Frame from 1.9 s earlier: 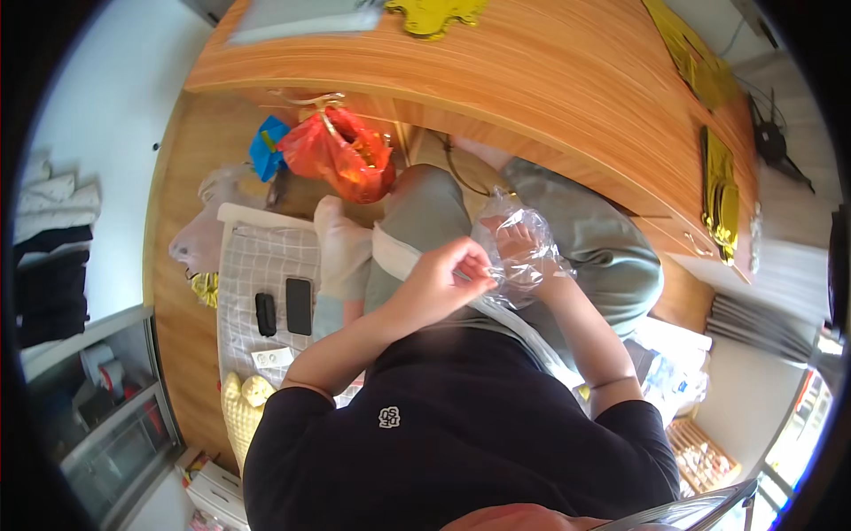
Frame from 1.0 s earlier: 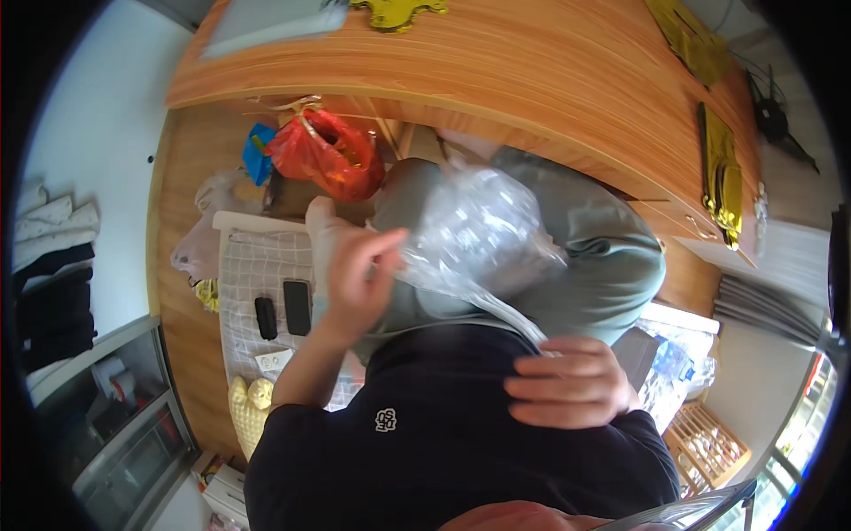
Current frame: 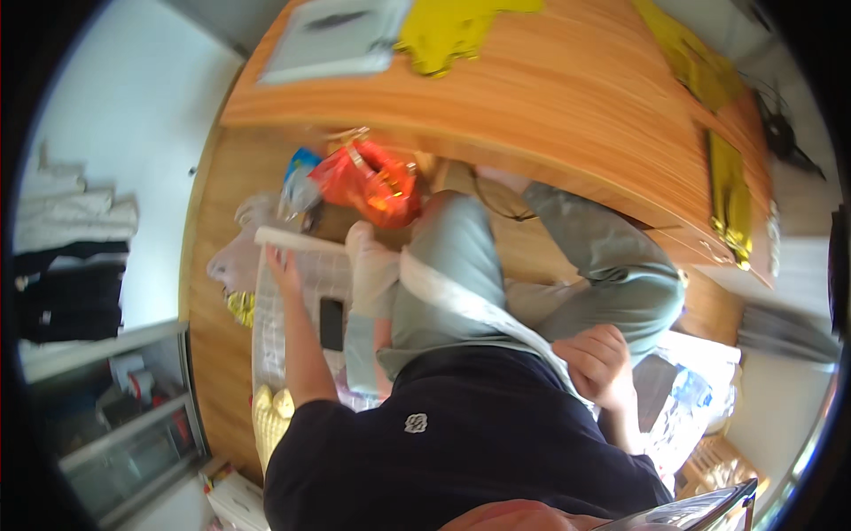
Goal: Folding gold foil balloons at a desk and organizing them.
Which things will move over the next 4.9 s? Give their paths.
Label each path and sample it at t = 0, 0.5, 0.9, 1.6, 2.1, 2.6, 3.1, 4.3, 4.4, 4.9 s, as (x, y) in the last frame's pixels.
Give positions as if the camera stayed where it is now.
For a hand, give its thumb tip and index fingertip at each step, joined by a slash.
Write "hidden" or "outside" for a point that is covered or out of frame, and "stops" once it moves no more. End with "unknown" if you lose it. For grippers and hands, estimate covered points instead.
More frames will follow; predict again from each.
stack of long gold foil balloons: (729, 196) (729, 196) (721, 181) (712, 193) (718, 199) (705, 190) (729, 196) (788, 120) (795, 120) (749, 153)
left hand: (288, 248)/(268, 240) (470, 147)/(474, 122) (708, 147)/(724, 136) (692, 156)/(708, 140) (698, 149)/(709, 132) (694, 152)/(706, 134) (720, 190)/(746, 146) unknown
right hand: (570, 359)/(560, 351) (733, 261)/(748, 245) (735, 199)/(742, 183) (749, 192)/(739, 196) (748, 239)/(751, 225) (721, 199)/(720, 210) (741, 150)/(744, 161) (750, 160)/(723, 157) (749, 157)/(723, 148) (760, 115)/(735, 85)

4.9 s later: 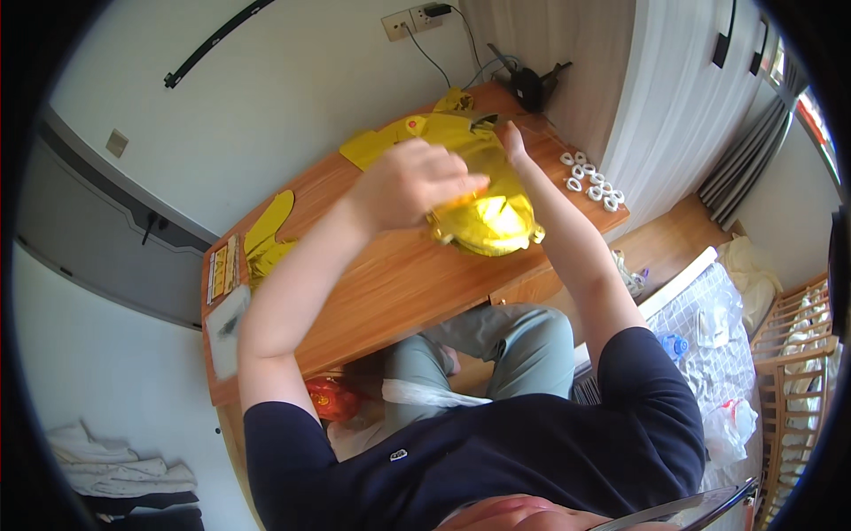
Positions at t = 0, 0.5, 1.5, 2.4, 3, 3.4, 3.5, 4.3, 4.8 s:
stack of long gold foil balloons: (479, 186) (469, 188) (477, 156) (478, 216) (481, 213) (483, 210) (480, 211) (481, 208) (505, 184)
left hand: (448, 195)/(475, 184) (475, 258)/(494, 252) (471, 203)/(454, 168) (461, 245)/(450, 238) (454, 222)/(428, 190) (456, 228)/(425, 189) (457, 228)/(425, 189) (456, 225)/(429, 191) (483, 202)/(462, 168)
right hand: (494, 115)/(460, 122) (509, 104)/(475, 129) (468, 33)/(465, 30) (478, 139)/(476, 136) (489, 161)/(488, 167) (480, 155)/(478, 165) (480, 154)/(478, 163) (484, 136)/(486, 135) (507, 117)/(510, 104)

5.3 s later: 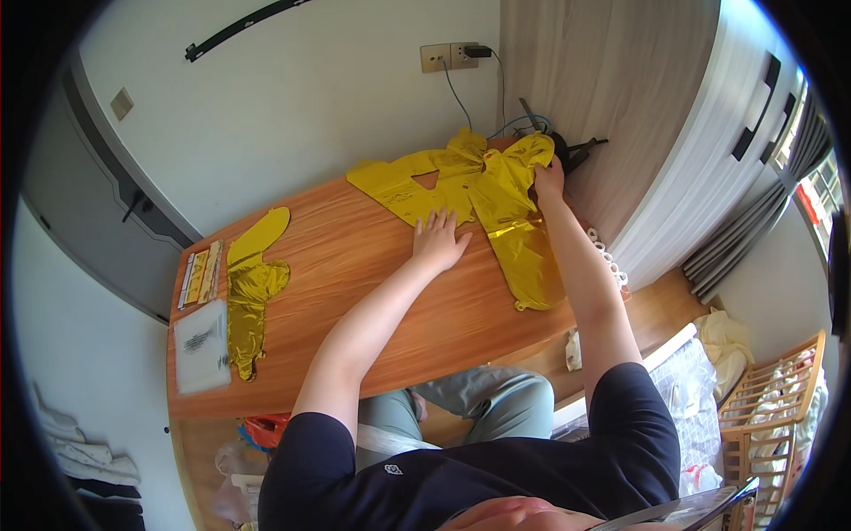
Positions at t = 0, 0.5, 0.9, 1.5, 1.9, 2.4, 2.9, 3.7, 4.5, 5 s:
stack of long gold foil balloons: (516, 223) (518, 214) (516, 212) (510, 214) (516, 212) (495, 220) (491, 223) (519, 240) (525, 248) (522, 249)
left hand: (468, 233)/(449, 208) (455, 245)/(438, 218) unknown
right hand: (535, 163)/(542, 152) (539, 156)/(547, 142) (530, 160)/(548, 143) (509, 212)/(520, 202) (523, 171)/(540, 171) (505, 177)/(511, 180) (503, 175)/(505, 179) (520, 187)/(523, 189) (528, 198)/(538, 183) (534, 196)/(535, 183)

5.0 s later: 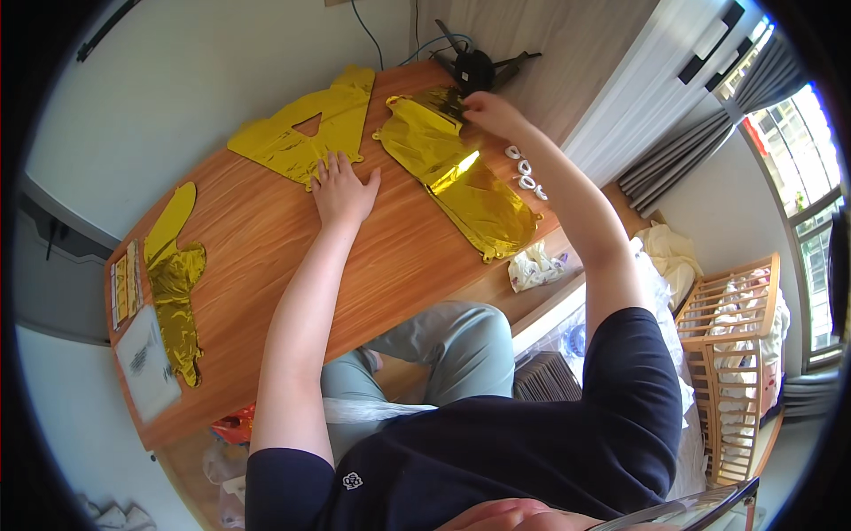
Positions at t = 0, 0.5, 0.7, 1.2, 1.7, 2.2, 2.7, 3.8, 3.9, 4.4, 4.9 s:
stack of long gold foil balloons: (455, 173) (455, 173) (455, 173) (455, 173) (439, 179) (441, 181) (449, 174) (455, 169) stops
right hand: (460, 117)/(460, 104) (475, 84)/(486, 90) (467, 81)/(478, 92) (455, 78)/(462, 83) (392, 148)/(395, 121) (389, 160)/(387, 140) (402, 153)/(403, 142) (472, 245)/(475, 230) (472, 246)/(476, 230) (486, 250)/(488, 241) (526, 285)/(527, 280)

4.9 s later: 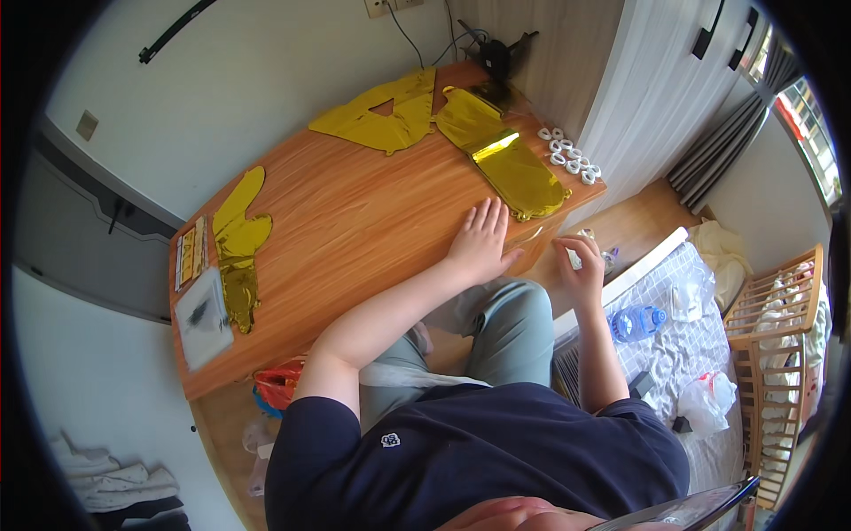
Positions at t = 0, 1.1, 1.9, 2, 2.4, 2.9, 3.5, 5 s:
left hand: (518, 251)/(499, 204) (285, 402)/(297, 379) (262, 404)/(266, 381) (267, 408)/(270, 389) (275, 439)/(249, 420) (282, 395)/(266, 379) outside/(260, 528) (335, 372)/(336, 357)
right hand: (560, 247)/(561, 242) (322, 416)/(306, 410) (281, 379)/(279, 371) (272, 404)/(263, 391) (274, 390)/(263, 385) (362, 312)/(350, 286) (314, 404)/(299, 397) (376, 459)/(359, 441)

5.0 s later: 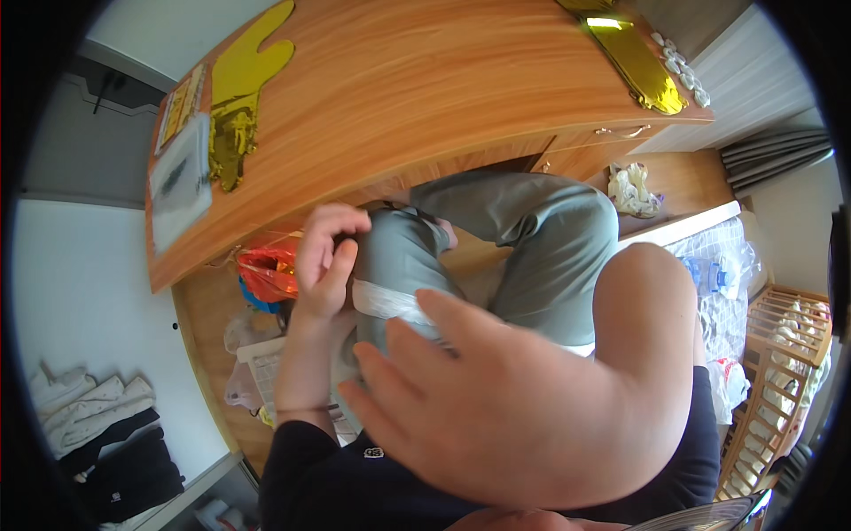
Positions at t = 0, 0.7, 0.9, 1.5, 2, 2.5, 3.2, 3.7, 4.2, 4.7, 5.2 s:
left hand: (356, 247)/(362, 224) (461, 80)/(467, 36) (469, 54)/(490, 13) outside (477, 6)/outside (483, 11)/outside (478, 12)/outside (483, 13)/outside outside (620, 367)/(678, 296) (515, 406)/(520, 377)
right hand: (430, 406)/(401, 371) (408, 348)/(406, 329) (433, 286)/(419, 260) (514, 2)/outside outside outside outside unknown

